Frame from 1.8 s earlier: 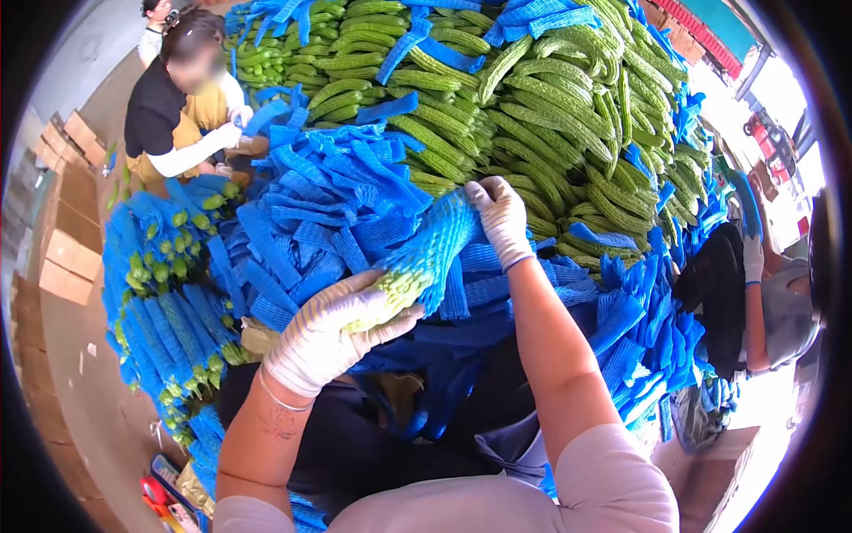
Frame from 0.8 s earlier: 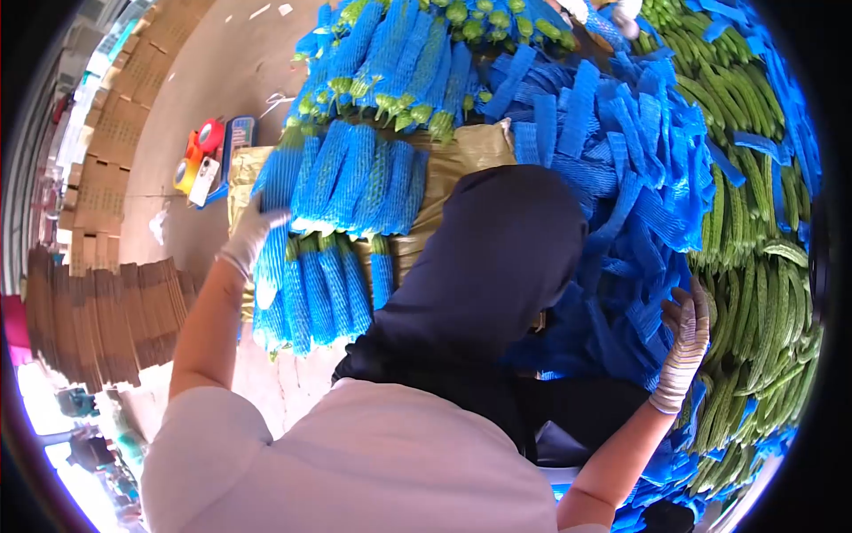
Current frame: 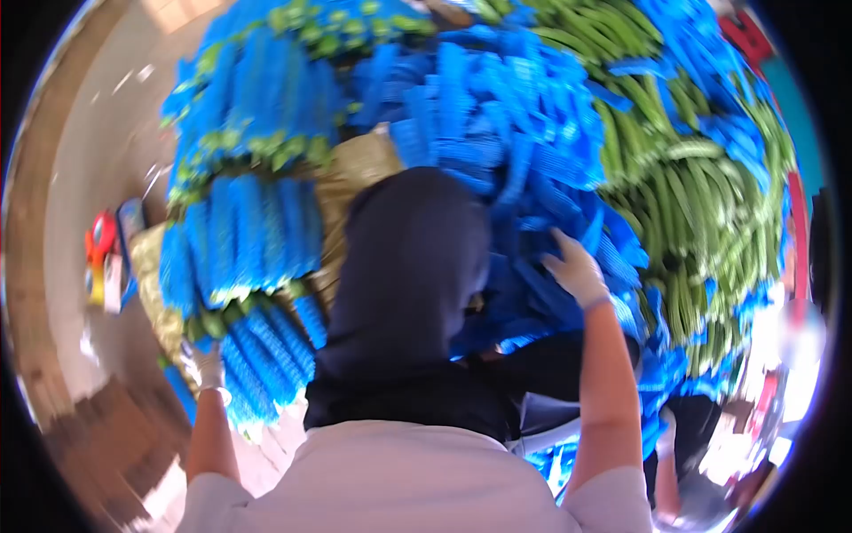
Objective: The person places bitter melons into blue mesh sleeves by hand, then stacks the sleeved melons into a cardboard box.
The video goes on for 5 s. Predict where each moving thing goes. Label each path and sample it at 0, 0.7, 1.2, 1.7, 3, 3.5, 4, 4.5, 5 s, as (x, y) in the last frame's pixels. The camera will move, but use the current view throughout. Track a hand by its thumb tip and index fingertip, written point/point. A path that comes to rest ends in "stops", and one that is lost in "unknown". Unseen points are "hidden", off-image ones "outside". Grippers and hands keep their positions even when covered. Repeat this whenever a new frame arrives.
blue mesh sleeve: hidden (605, 225) (616, 212) (638, 205) (639, 209) (642, 182) (629, 191) (621, 172) (580, 180)
left hand: (217, 342)/(183, 333) (611, 219)/(620, 206) (619, 219)/(630, 196) (634, 200)/(630, 202) (598, 212)/(593, 203) (601, 198)/(614, 188) (591, 185)/(594, 172) (620, 182)/(641, 172) (610, 166)/(634, 151)
right hand: (545, 260)/(556, 230) (578, 259)/(590, 245) (634, 206)/(621, 201) (637, 211)/(632, 192) (629, 216)/(635, 211) (616, 232)/(617, 226) (635, 213)/(632, 205) (603, 245)/(601, 232) (644, 228)/(652, 219)

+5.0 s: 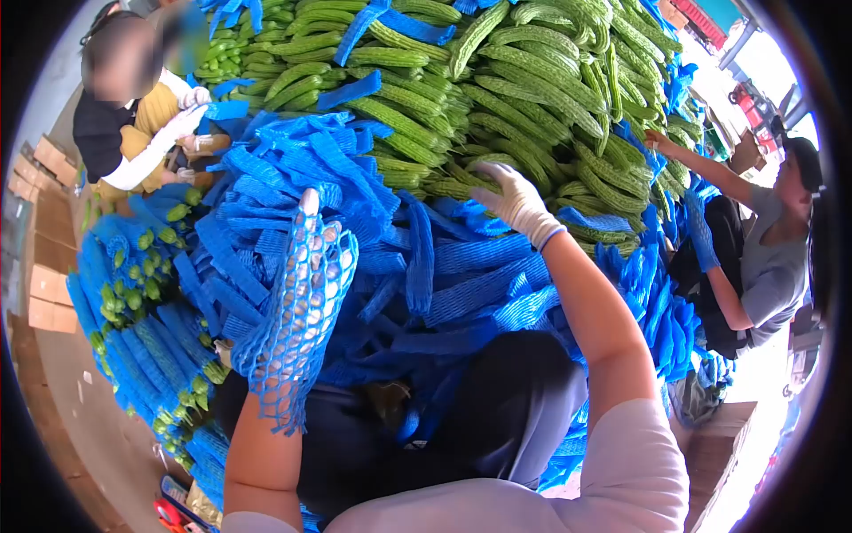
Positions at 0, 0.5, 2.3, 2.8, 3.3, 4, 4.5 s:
blue mesh sleeve: (300, 326) (312, 328) (309, 361) (378, 285) (369, 353) (147, 500) outside
green bitter melon: hidden hidden (336, 243) (378, 276) (355, 341) (138, 494) outside
left hand: (332, 248)/(333, 208) (331, 247)/(327, 224) (306, 293)/(322, 279) (351, 373)/(348, 337) (304, 317)/(292, 293) (100, 482)/(109, 451) outside
right hand: (471, 205)/(477, 180) (422, 350)/(406, 329) (371, 270)/(366, 272) (439, 224)/(414, 218) (363, 362)/(341, 297) (418, 271)/(395, 245) (390, 298)/(384, 283)

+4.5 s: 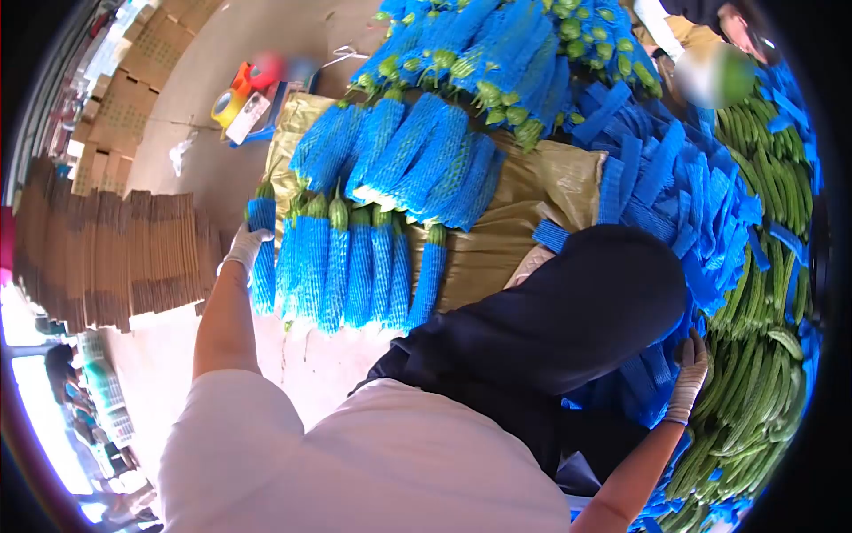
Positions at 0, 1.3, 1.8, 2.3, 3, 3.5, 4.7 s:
left hand: (271, 234)/(262, 220) (388, 168)/(386, 147) (504, 231)/(513, 181) (377, 343)/(370, 321) (338, 375)/(335, 361) (336, 365)/(329, 344) (672, 416)/(678, 378)
right hand: (689, 341)/(689, 330) (683, 364)/(690, 347) (689, 382)/(700, 361) (640, 313)/(642, 298) (627, 269)/(617, 253) (530, 75)/(510, 55) (704, 305)/(713, 267)

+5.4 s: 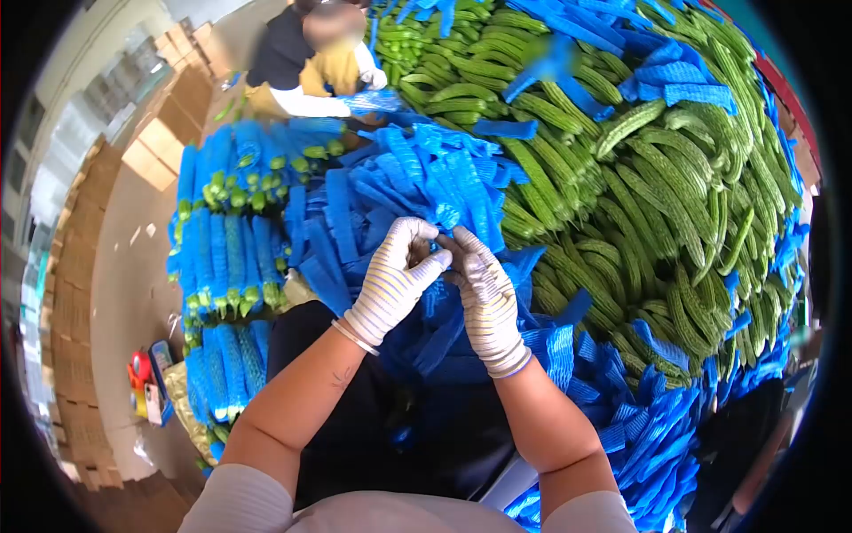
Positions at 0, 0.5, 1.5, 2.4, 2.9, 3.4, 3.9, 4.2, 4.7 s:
blue mesh sleeve: (439, 260) (461, 282) (451, 287) (468, 267) (439, 271) (461, 300) (425, 295) (422, 323) (412, 310)
left hand: (443, 255)/(436, 236) (442, 254)/(454, 245) (443, 303)/(451, 262) (453, 309)/(467, 289) (405, 272)/(408, 282) (438, 318)/(442, 306) (446, 303)/(467, 283) (478, 278)/(488, 246) (481, 274)/(476, 262)
right hand: (473, 257)/(457, 232) (472, 283)/(465, 253) (443, 318)/(455, 272) (470, 288)/(478, 277) (443, 313)/(446, 302) (425, 329)/(428, 313) (382, 396)/(377, 387) (370, 415)/(372, 403) (556, 317)/(559, 307)

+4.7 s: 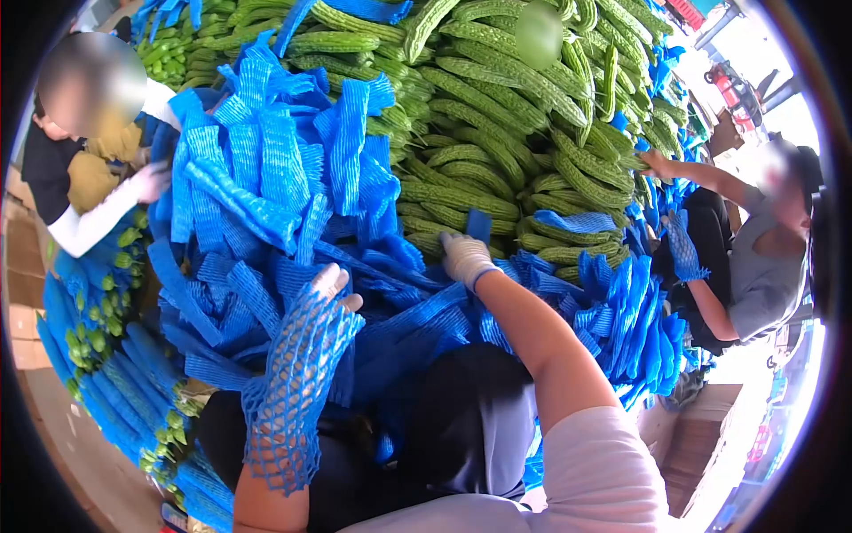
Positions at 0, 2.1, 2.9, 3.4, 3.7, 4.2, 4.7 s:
blue mesh sleeve: (296, 380) outside outside (232, 436) (240, 440) (227, 477) outside
green bitter melon: hidden (401, 523) outside (232, 436) (240, 440) (227, 477) outside
blue mesh sleeve: hidden hidden hidden hidden (303, 351) (291, 344) (359, 346)
left hand: (337, 294)/(325, 272) (379, 506)/(389, 471) outside/(193, 510) (255, 446)/(238, 429) (241, 428)/(229, 412) (297, 475)/(285, 463) (287, 530)/(287, 512)
right hand: (449, 255)/(447, 241) (460, 381)/(479, 337) outside (380, 448)/(371, 412) (323, 378)/(315, 340) (310, 492)/(258, 462) (375, 445)/(354, 393)

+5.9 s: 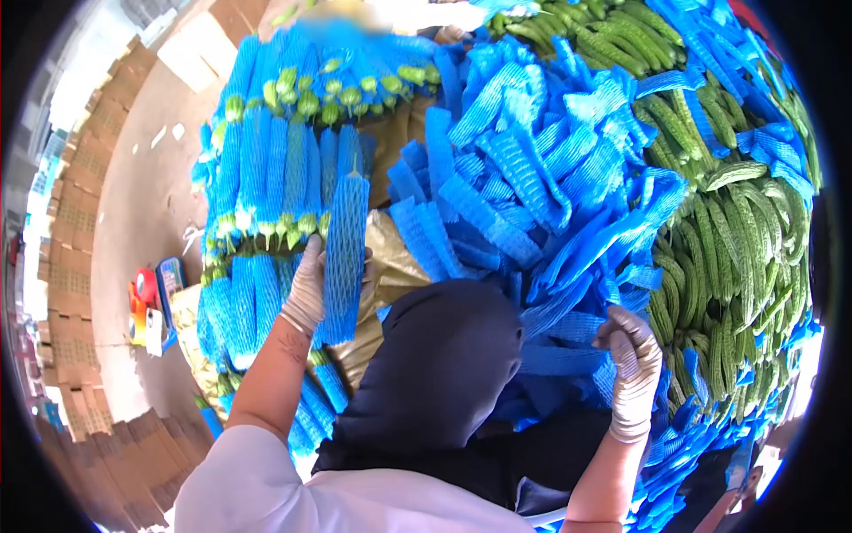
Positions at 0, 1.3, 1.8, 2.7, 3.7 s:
blue mesh sleeve: (345, 256) hidden hidden (346, 294) (346, 286)
green bitter melon: (345, 251) hidden hidden (346, 294) (346, 286)
blue mesh sleeve: hidden (466, 111) (455, 107) (405, 212) (405, 212)
left hand: (318, 238)/(362, 249) (472, 87)/(469, 84) (453, 75)/(471, 86) (358, 289)/(333, 278) (367, 290)/(366, 285)
right hand: (614, 337)/(613, 314) (562, 305)/(562, 282) (559, 318)/(560, 291) (539, 344)/(540, 315) (546, 303)/(567, 270)

